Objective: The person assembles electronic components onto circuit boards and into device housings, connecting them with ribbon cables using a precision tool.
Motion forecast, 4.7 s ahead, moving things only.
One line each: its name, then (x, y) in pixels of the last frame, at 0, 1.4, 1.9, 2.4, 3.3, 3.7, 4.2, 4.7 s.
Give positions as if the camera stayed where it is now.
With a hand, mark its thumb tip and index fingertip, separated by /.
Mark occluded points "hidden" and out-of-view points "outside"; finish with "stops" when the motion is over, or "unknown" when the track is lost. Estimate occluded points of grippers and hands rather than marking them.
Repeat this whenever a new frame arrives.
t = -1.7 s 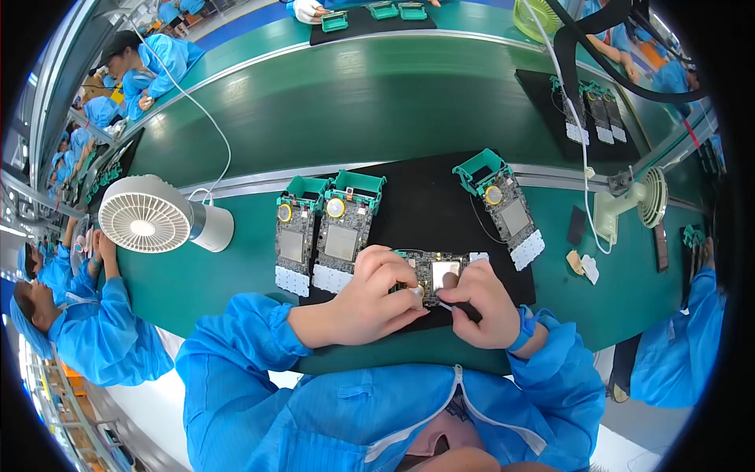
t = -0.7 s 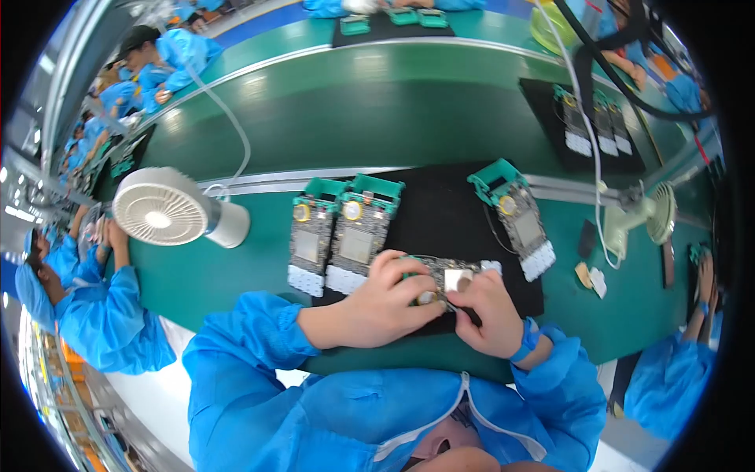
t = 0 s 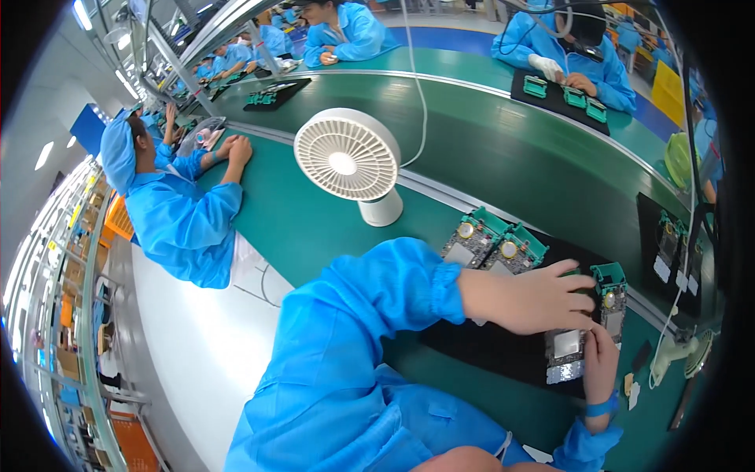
circuit board with green housing: (566, 340) (553, 323) (553, 328) (551, 328) (549, 325) (579, 313) (561, 333) (540, 353)
small black tool with white tip: hidden (552, 337) (567, 354) (581, 350) (604, 342) (615, 325) (583, 343) (567, 341)
left hand: (555, 328)/(586, 325) (536, 332)/(540, 332) (537, 335)/(542, 327) (534, 339)/(540, 329) (535, 333)/(542, 323) (549, 333)/(557, 319) (546, 357)/(545, 344) (527, 353)/(542, 347)
right hand: (590, 336)/(587, 325) (547, 336)/(558, 328) (557, 359)/(567, 343) (539, 373)/(539, 357) (611, 339)/(611, 330) (595, 342)/(599, 338) (567, 363)/(570, 353) (546, 361)/(554, 349)

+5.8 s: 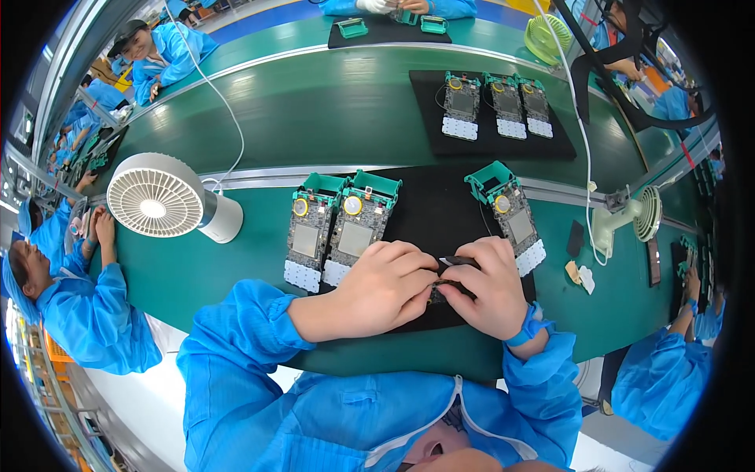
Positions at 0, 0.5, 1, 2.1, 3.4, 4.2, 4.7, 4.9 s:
circuit board with green housing: (436, 283) (450, 283) (449, 282) (454, 284) (458, 283) (457, 284) (456, 283) (449, 293)
small black tool with white tip: (459, 262) (453, 297) (446, 296) (452, 298) (450, 299) (450, 299) (465, 276) (468, 270)
right hand: (444, 289)/(449, 275) (440, 302)/(443, 282) (437, 299)/(439, 294) (445, 301)/(451, 305) (444, 299)/(451, 291) (444, 299)/(453, 291) (447, 299)/(451, 291) (478, 295)/(476, 284)

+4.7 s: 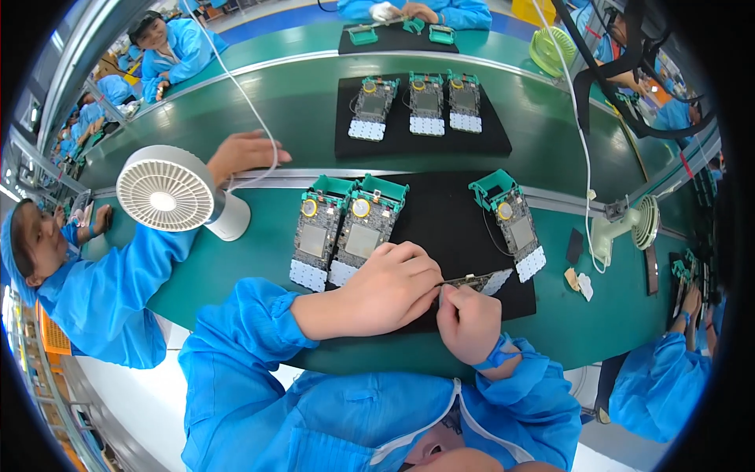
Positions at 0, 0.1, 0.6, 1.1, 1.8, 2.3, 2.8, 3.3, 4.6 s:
circuit board with green housing: (451, 284) (443, 293) (449, 265) (432, 229) (422, 226) (422, 232) (422, 232) (422, 232) (415, 251)
circuit board with green housing: (513, 222) (513, 222) (513, 222) (513, 222) (493, 234) (491, 242) (496, 251) (496, 252) (522, 281)
small black tool with white tip: (460, 278) (463, 272) (477, 250) (484, 213) (531, 235) (524, 259) (519, 284) (525, 277) (553, 251)
left hand: (429, 295)/(434, 285) (425, 296)/(433, 285) (442, 267)/(463, 238) (430, 319)/(448, 306) (454, 319)/(450, 293) (470, 293)/(470, 262) (472, 290)/(473, 276) (474, 289)/(474, 271) (453, 222)/(460, 195)
right hand: (442, 300)/(446, 292) (472, 296)/(469, 285) (464, 275)/(468, 262) (472, 237)/(479, 218) (491, 268)/(525, 252) (519, 264)/(534, 234) (510, 287)/(520, 274) (523, 275)/(530, 261) (544, 281)/(547, 282)

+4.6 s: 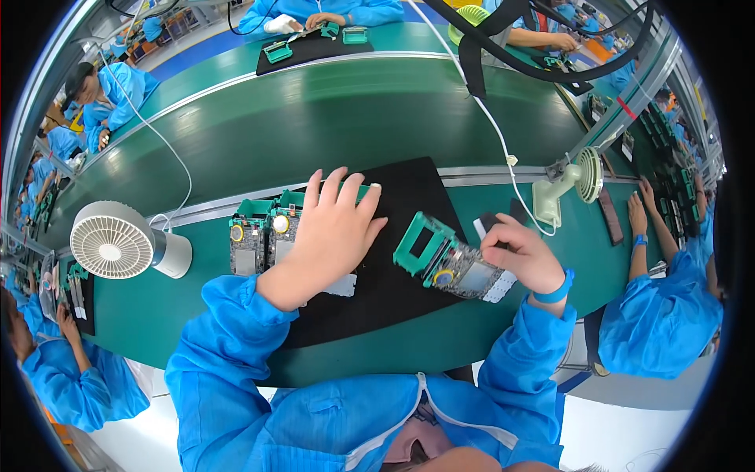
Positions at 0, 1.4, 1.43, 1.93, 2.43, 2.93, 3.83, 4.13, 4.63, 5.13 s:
circuit board with green housing: (342, 254) (336, 224) stops
circuit board with green housing: (458, 262) (420, 264) (420, 265) (423, 266) (423, 267) (421, 270) (429, 263) (426, 261) (422, 260) (452, 258)
small black tool with white tip: (488, 225) (450, 240) (450, 240) (452, 237) (450, 238) (449, 239) (433, 269) (429, 269) (470, 252) (485, 281)
left hand: (377, 218)/(378, 191) (411, 251)/(410, 246) (410, 251)/(410, 246) (412, 252)/(413, 247) (409, 256)/(413, 249) (412, 262)/(415, 251) (408, 263)/(415, 252) (410, 263)/(413, 253) (415, 249)/(418, 237) (454, 186)/(449, 204)
right hand: (485, 258)/(489, 258) (435, 259)/(437, 250) stops

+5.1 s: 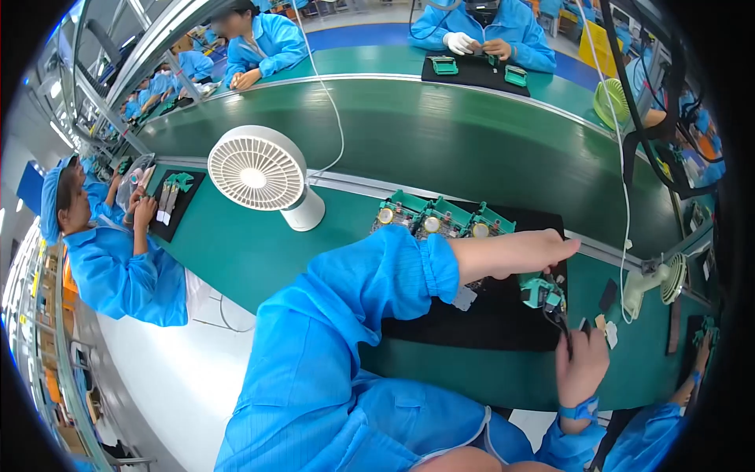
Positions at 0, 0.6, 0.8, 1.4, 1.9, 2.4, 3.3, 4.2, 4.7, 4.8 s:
circuit board with green housing: (552, 307) (526, 309) (531, 315) (532, 317) (526, 314) (531, 318) (524, 318) (523, 317) (540, 309) (550, 298)
small black tool with white tip: (567, 337) (543, 327) (567, 282) (578, 283) (552, 293) (550, 290) (546, 291) (551, 275) (566, 274) (569, 274)
left hand: (579, 246)/(565, 260) (508, 277)/(542, 267) (518, 284)/(548, 271) (530, 296)/(544, 274) (529, 292)/(536, 276) (531, 296)/(541, 279) (515, 281)/(541, 277) (513, 287)/(539, 277) (532, 299)/(533, 272) (537, 301)/(537, 273)
right hand: (566, 341)/(574, 336) (531, 326)/(539, 334) (548, 292)/(556, 296) (578, 287)/(584, 260) (556, 300)/(552, 286) (560, 298)/(558, 281) (527, 317)/(537, 310) (536, 296)/(542, 296) (557, 296)/(559, 303) (562, 297)/(567, 302)

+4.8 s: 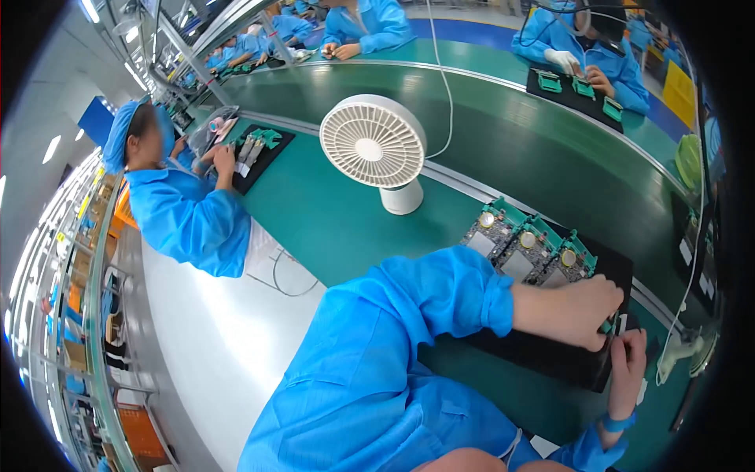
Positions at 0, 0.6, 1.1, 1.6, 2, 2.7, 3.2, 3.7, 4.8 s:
circuit board with green housing: (606, 342) (586, 349) (583, 348) (585, 343) (584, 335) (585, 336) stops
small black tool with white tip: (628, 323) (604, 345) (607, 342) (606, 338) (601, 340) (603, 339) (601, 338) (608, 335) (583, 369)
left hand: (595, 342)/(603, 314) (564, 365)/(601, 332) (561, 360)/(601, 324) (567, 359)/(600, 320) (563, 361)/(575, 358) (559, 362)/(567, 359) stops
right hand: (615, 345)/(618, 350) (581, 374)/(590, 370) (581, 365)/(591, 362) (578, 363)/(587, 359) (575, 363)/(584, 361) (576, 363)/(584, 360) (576, 361)/(585, 359) (579, 359)/(588, 358) (575, 365)/(582, 358)

